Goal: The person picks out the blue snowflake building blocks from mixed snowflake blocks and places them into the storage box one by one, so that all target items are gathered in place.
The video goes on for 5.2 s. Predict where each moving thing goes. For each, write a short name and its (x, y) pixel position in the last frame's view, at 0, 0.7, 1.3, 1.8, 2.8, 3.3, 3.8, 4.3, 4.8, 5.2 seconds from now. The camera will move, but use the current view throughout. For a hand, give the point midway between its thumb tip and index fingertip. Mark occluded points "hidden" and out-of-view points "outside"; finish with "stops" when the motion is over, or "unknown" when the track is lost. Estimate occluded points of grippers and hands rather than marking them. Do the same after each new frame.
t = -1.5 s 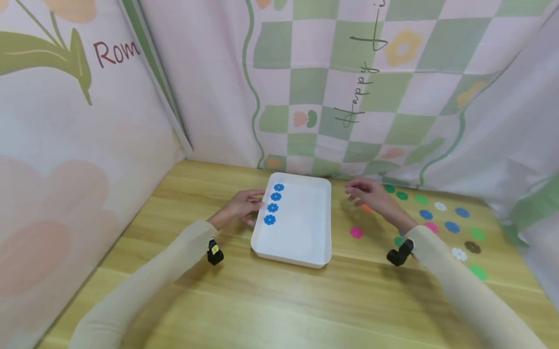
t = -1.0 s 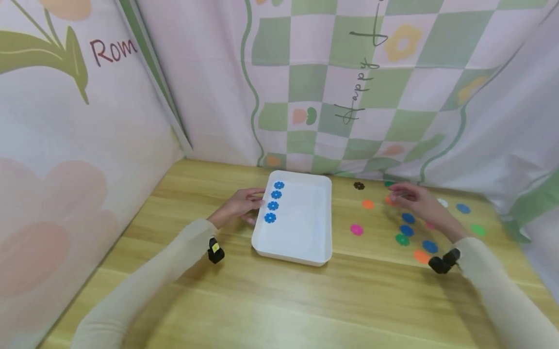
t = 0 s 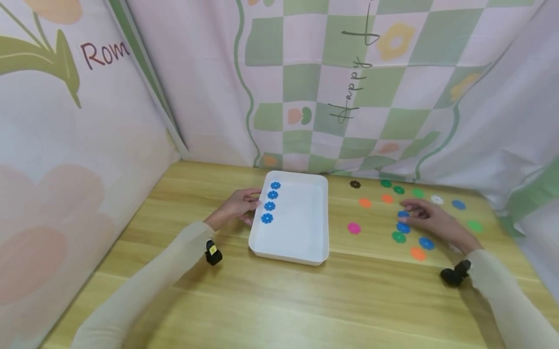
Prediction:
blue snowflake block: (404, 215) (403, 213) (403, 214) (405, 214) (366, 200) (323, 201) (289, 215) (266, 231) (262, 235) (264, 235)
right hand: (415, 211) (414, 213) (415, 214) (416, 209) (382, 200) (341, 200) (306, 211) (282, 227) (278, 231) (282, 226)

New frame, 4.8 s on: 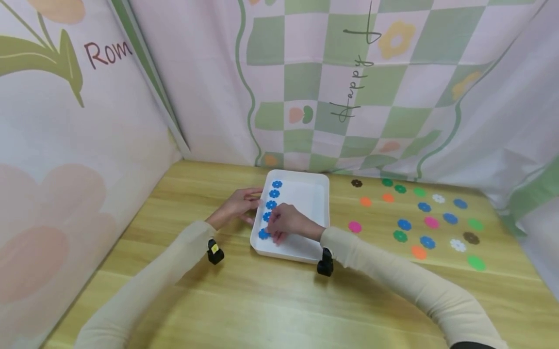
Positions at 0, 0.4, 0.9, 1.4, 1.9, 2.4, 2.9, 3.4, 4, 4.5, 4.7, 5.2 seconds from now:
blue snowflake block: (424, 207) (424, 207) (424, 207) (424, 207) (424, 207) (424, 207) (424, 207) (424, 207) (424, 205) (426, 206) (428, 205) (392, 188)
right hand: (279, 230) (284, 225) (312, 204) (350, 194) (391, 188) (422, 188) (437, 196) (433, 204) (435, 206) (435, 208) (436, 206) (402, 189)

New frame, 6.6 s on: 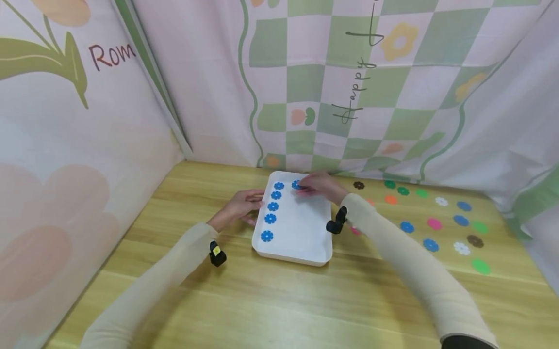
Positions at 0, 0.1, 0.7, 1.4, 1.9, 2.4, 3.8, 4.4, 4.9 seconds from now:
right hand: (310, 185) (308, 185) (304, 189) (307, 186) (329, 170) (366, 169) (424, 213) (420, 219) (417, 223)

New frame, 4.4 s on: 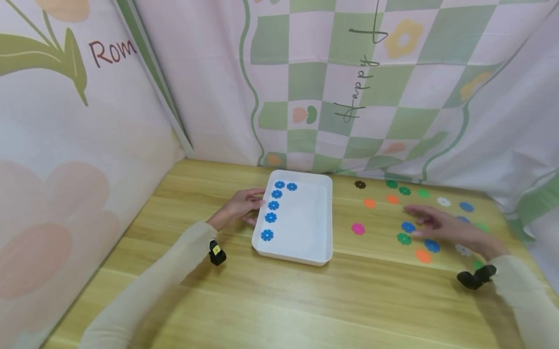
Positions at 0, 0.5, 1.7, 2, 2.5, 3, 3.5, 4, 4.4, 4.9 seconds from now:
blue snowflake block: (408, 227) (408, 227) (402, 208) (373, 200) (336, 185) (303, 193) (294, 200) stops
right hand: (421, 219) (418, 223) (414, 208) (389, 197) (353, 186) (319, 192) (310, 198) (310, 198) (314, 189) (340, 179)

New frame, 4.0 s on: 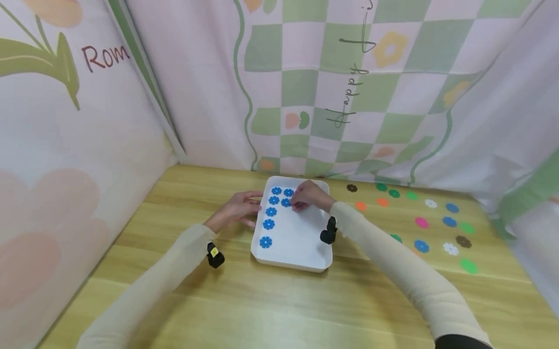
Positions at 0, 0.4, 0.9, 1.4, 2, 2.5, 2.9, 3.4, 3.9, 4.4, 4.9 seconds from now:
right hand: (303, 202) (307, 192) (332, 182) (373, 187) (416, 193) (447, 192) (460, 193) (465, 204) (458, 210) (462, 211) (461, 206)

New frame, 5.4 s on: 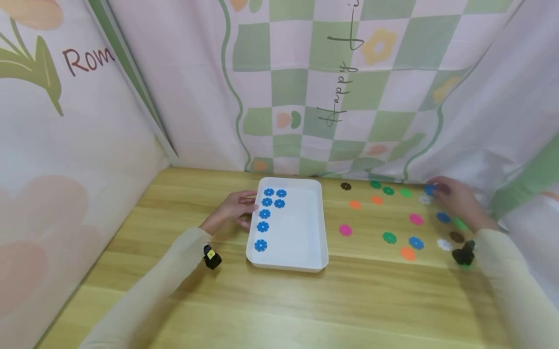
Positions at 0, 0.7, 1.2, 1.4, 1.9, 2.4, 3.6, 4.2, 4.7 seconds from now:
blue snowflake block: (430, 189) (366, 184) (311, 200) (296, 201) (280, 215) stops
right hand: (442, 187) (379, 182) (326, 198) (311, 200) (294, 212) (296, 213) (314, 196) (355, 185) (387, 187)

